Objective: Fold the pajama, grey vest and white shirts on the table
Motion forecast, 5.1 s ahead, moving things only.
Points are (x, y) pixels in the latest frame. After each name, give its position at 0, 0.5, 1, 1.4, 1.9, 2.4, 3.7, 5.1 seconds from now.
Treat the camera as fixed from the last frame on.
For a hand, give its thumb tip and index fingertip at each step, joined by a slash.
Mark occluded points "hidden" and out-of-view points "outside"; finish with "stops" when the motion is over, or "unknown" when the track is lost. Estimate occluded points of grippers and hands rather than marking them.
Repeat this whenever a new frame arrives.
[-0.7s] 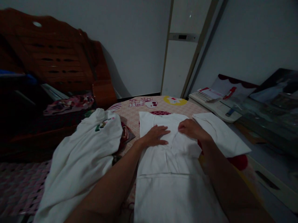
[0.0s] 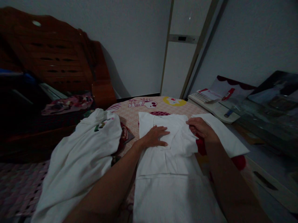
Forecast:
left hand: (168, 146)/(170, 133) (165, 133)/(166, 121) (154, 127)/(153, 119) (155, 127)/(154, 118) (155, 128)/(155, 117) (155, 128)/(157, 115) (155, 129)/(156, 116) (152, 126)/(153, 120)
right hand: (185, 123)/(190, 125) (184, 118)/(183, 117) (188, 120)/(186, 117) (181, 116)/(178, 113) (180, 119)/(178, 117) (180, 110)/(177, 110) (175, 113)/(175, 112) (175, 126)/(173, 120)

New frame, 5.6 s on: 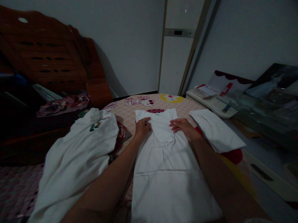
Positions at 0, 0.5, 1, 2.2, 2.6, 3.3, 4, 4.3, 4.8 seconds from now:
white T-shirt: (165, 160) (166, 161) (167, 162) (166, 161) (166, 161) (167, 167) (167, 161) (167, 164) (164, 142)
left hand: (149, 124)/(150, 118) (149, 125)/(151, 118) (148, 123)/(150, 117) (154, 128)/(154, 121) (154, 129)/(154, 121) (183, 121)/(185, 122) (163, 181)/(164, 169) (162, 174)/(165, 168) (151, 118)/(152, 116)
right hand: (173, 123)/(171, 123) (170, 142)/(167, 141) (166, 141)/(164, 140) (168, 135)/(171, 138) (171, 134)/(175, 136) (179, 176)/(180, 169) unknown

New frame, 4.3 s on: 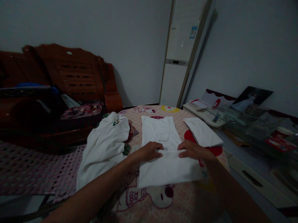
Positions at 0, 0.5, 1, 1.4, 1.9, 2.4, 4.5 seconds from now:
white T-shirt: (164, 150) (163, 139) (162, 140) (161, 139) (160, 135) stops
left hand: (160, 156)/(163, 153) (154, 121)/(155, 119) (152, 120)/(153, 118) (154, 124)/(156, 121) (145, 127)/(145, 122) (146, 139)/(140, 142) (141, 146)/(142, 135)
right hand: (181, 155)/(178, 153) (169, 120)/(168, 120) (165, 119)/(163, 118) (164, 124)/(163, 121) (174, 130)/(172, 129) (180, 141)/(183, 142) (181, 144)/(179, 140)

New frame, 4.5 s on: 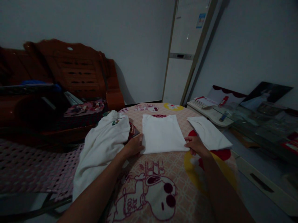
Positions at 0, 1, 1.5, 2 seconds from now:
right hand: (185, 146)/(182, 141) (182, 126)/(182, 125) (174, 122)/(176, 121) (173, 118)/(175, 117)

